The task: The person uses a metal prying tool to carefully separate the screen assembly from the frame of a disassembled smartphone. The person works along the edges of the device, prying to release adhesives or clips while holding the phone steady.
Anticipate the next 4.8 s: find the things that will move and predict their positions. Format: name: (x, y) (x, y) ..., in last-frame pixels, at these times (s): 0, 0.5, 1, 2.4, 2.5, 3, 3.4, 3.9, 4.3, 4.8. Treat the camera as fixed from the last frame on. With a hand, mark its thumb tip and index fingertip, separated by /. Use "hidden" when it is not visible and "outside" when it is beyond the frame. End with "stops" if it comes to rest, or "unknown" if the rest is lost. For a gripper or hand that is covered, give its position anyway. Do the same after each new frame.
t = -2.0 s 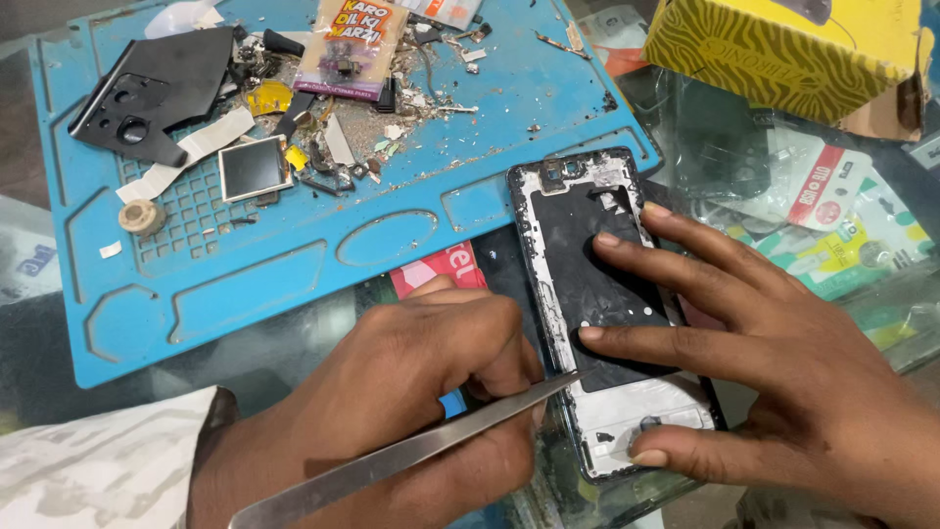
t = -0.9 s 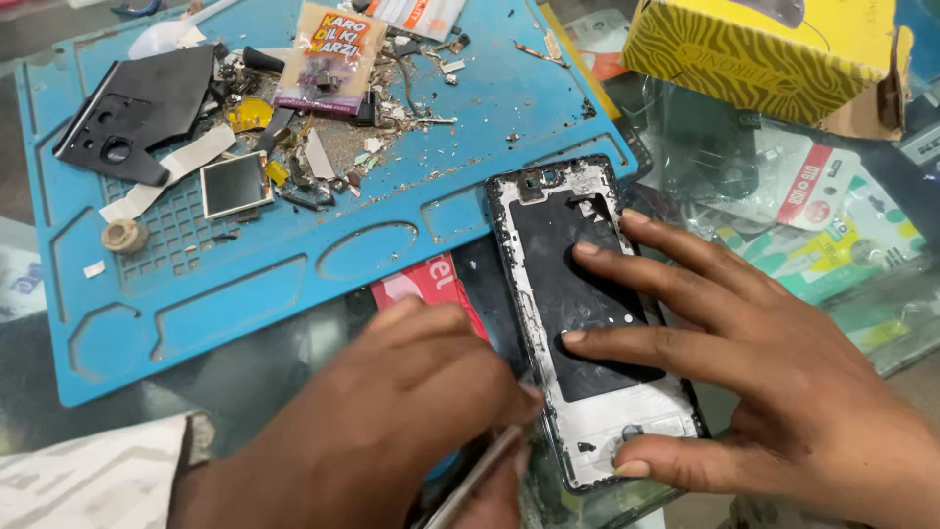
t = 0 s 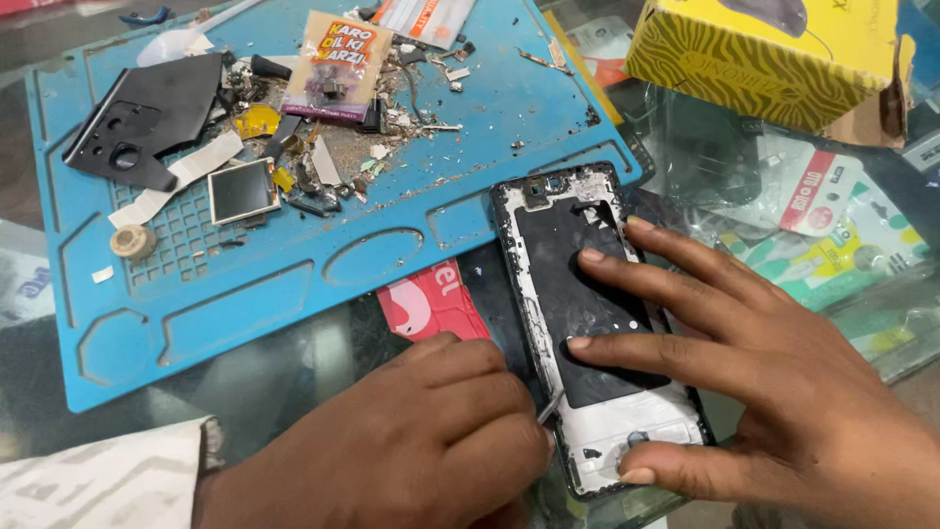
metal tweezers: (546, 411) (369, 422) (393, 398) (387, 406) (385, 406) (386, 407) (388, 406) (400, 415) (394, 422) (400, 431)
left hand: (508, 502)/(512, 460) (442, 367)/(437, 347) (461, 357)/(440, 326) (458, 353)/(452, 324) (459, 354)/(453, 324) (461, 357)/(449, 328) (459, 358)/(456, 325) (468, 374)/(462, 339) (474, 375)/(462, 339) (502, 388)/(466, 376)
right hand: (623, 484)/(583, 351) (634, 481)/(589, 364) (656, 455)/(624, 417) (664, 444)/(651, 401) (663, 446)/(646, 400) (650, 442)/(639, 398) (711, 425)/(709, 376) (834, 487)/(847, 445) outside/(843, 497) outside

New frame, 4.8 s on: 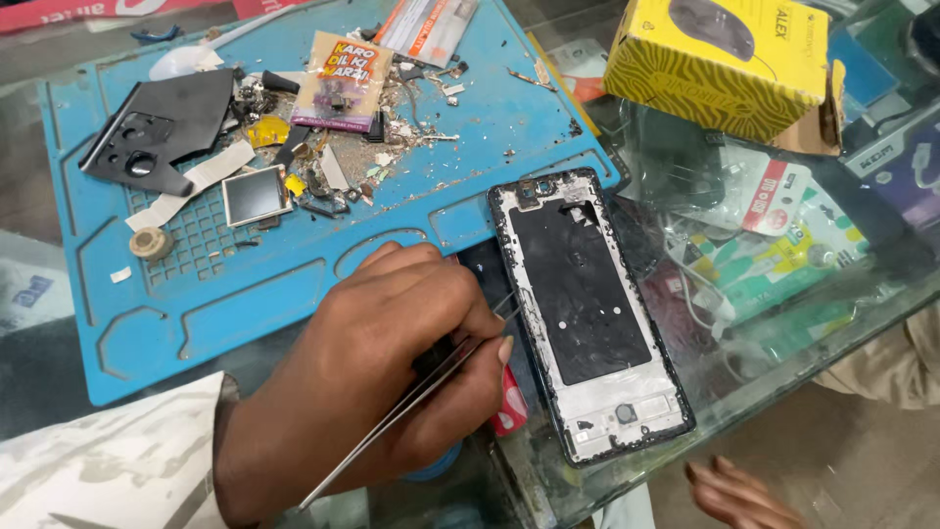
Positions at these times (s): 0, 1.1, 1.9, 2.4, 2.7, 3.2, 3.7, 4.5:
metal tweezers: (411, 401) (492, 428) (442, 419) (431, 421) (430, 408) (443, 407) (444, 407) (428, 407)
disassembled smartphone frame: (586, 312) (587, 287) (583, 285) (587, 286) (584, 280) stops
left hand: (502, 361)/(470, 350) (521, 427)/(524, 412) (508, 411)/(497, 378) (505, 408)/(494, 381) (503, 401)/(494, 376) (503, 397)/(495, 375) (512, 400)/(507, 366) (510, 400)/(500, 357)
right hand: outside/(749, 498) (588, 384)/(562, 279) (584, 387)/(555, 304) (591, 393)/(564, 306) (590, 383)/(561, 303) (597, 403)/(559, 296) (596, 432)/(554, 295) (595, 436)/(551, 296)

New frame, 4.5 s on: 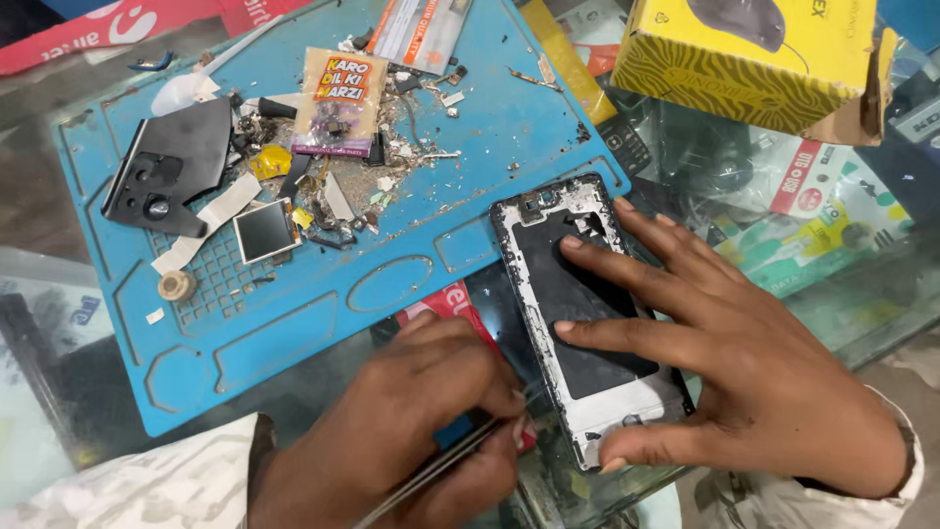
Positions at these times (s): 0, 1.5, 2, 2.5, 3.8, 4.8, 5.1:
metal tweezers: (441, 463) (439, 446) (458, 467) (455, 481) (452, 471) (435, 472) (436, 480)
left hand: (521, 449)/(509, 411) (509, 426)/(495, 400) (508, 452)/(503, 432) (503, 472)/(503, 446) (508, 457)/(511, 437) (512, 435)/(495, 411) (520, 456)/(505, 428)
right hand: (607, 475)/(561, 337) (604, 468)/(562, 337) (603, 470)/(566, 339) (597, 469)/(570, 344) (589, 464)/(564, 340) (591, 490)/(577, 337) (586, 477)/(547, 298)

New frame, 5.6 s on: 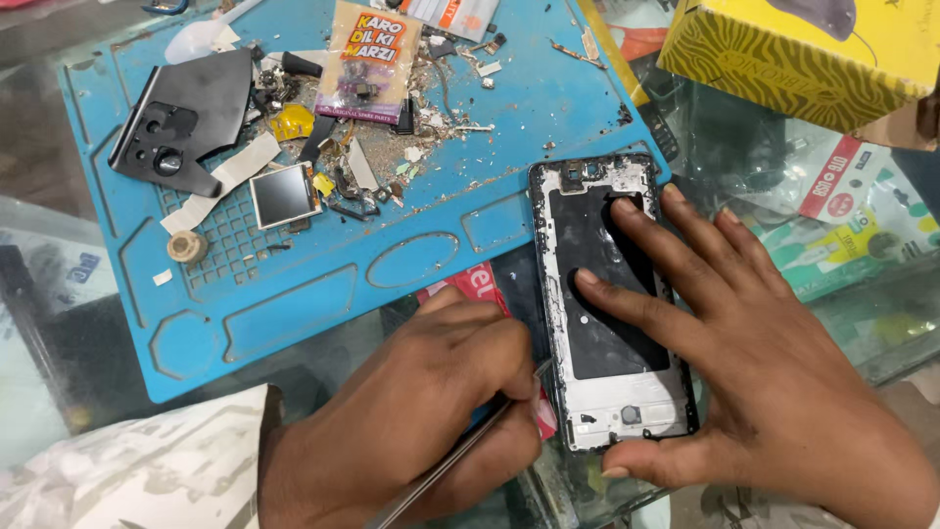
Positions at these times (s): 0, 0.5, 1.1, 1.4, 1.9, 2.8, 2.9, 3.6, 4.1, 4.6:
metal tweezers: (455, 458) (460, 468) (469, 463) (474, 462) (459, 457) (467, 448) (477, 457) (472, 448) (484, 450) (473, 458)
disassembled smartphone frame: (611, 300) (611, 298) (615, 301) (613, 299) (615, 300) (614, 299) (614, 298) (612, 317) stops
left hand: (535, 437)/(522, 408) (539, 440)/(527, 409) (558, 432)/(537, 403) (535, 448)/(522, 418) (557, 424)/(538, 391) (546, 414)/(528, 382) (537, 431)/(528, 396) (527, 434)/(506, 410) (538, 436)/(513, 411) (550, 449)/(530, 417)
right hand: (603, 464)/(586, 285) (603, 466)/(585, 284) (606, 475)/(581, 291) (604, 471)/(583, 289) (603, 472)/(581, 291) (604, 473)/(582, 290) (604, 471)/(581, 288) (603, 484)/(585, 302) (607, 492)/(584, 310) (606, 491)/(581, 304)

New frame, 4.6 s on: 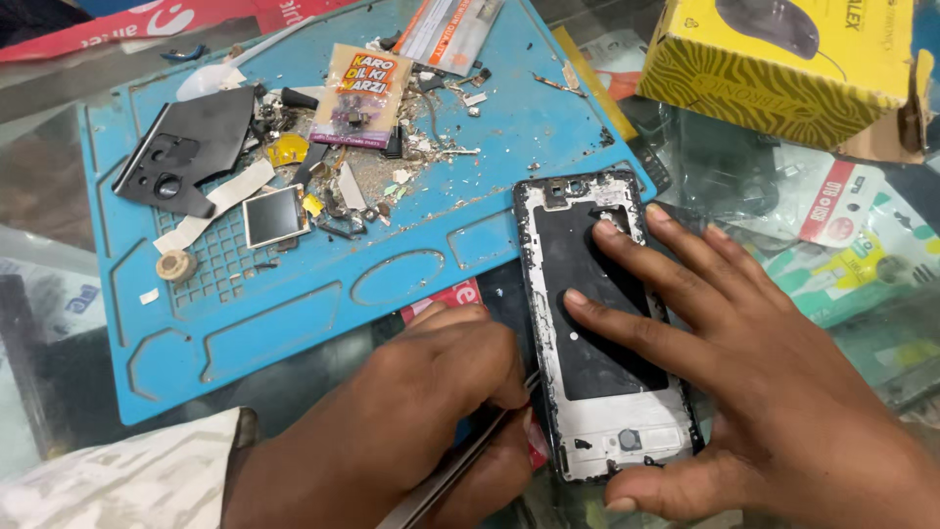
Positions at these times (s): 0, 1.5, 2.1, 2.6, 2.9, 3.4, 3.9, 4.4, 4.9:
metal tweezers: (455, 467) (460, 476) (421, 448) (429, 452) (425, 457) (430, 445) (470, 490) (448, 483) (426, 476)
left hand: (543, 459)/(517, 418) (521, 462)/(500, 431) (499, 415)/(466, 389) (484, 427)/(465, 385) (489, 426)/(473, 399) (500, 414)/(482, 381) (545, 513)/(541, 455) outside/(541, 506) (508, 458)/(494, 438)
right hand: (616, 520)/(574, 307) (612, 513)/(576, 304) (612, 513)/(570, 308) (615, 517)/(574, 310) (613, 514)/(571, 307) (616, 521)/(567, 314) (641, 503)/(577, 368) (641, 482)/(621, 455) (776, 312)/(786, 269)

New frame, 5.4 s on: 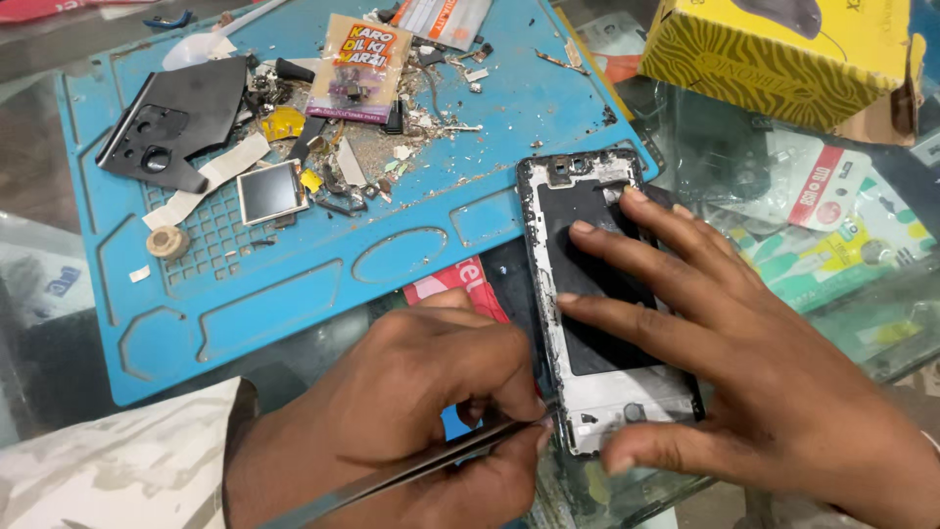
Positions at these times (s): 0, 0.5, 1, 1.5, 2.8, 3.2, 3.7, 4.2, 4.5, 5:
metal tweezers: (411, 470) (418, 453) (412, 490) (457, 489) hidden hidden (551, 484) (514, 476) (491, 471) (502, 437)
disassembled smartphone frame: (608, 297) (606, 291) (610, 292) (618, 281) (600, 319) (620, 303) (630, 297) stops
left hand: (526, 452)/(517, 434) (527, 470)/(510, 449) (538, 486)/(522, 454) (536, 482)/(522, 453) (559, 456)/(551, 447) (556, 472)/(532, 452) (572, 481)/(558, 453) (543, 510)/(555, 484) (565, 475)/(548, 440) (554, 429)/(543, 397)
right hand: (602, 477)/(560, 306) (602, 470)/(562, 305) (602, 470)/(562, 312) (614, 473)/(574, 306) (617, 407)/(569, 324) (630, 469)/(592, 326) (774, 506)/(744, 462) (721, 482)/(714, 365) (669, 480)/(661, 329) (620, 428)/(604, 317)

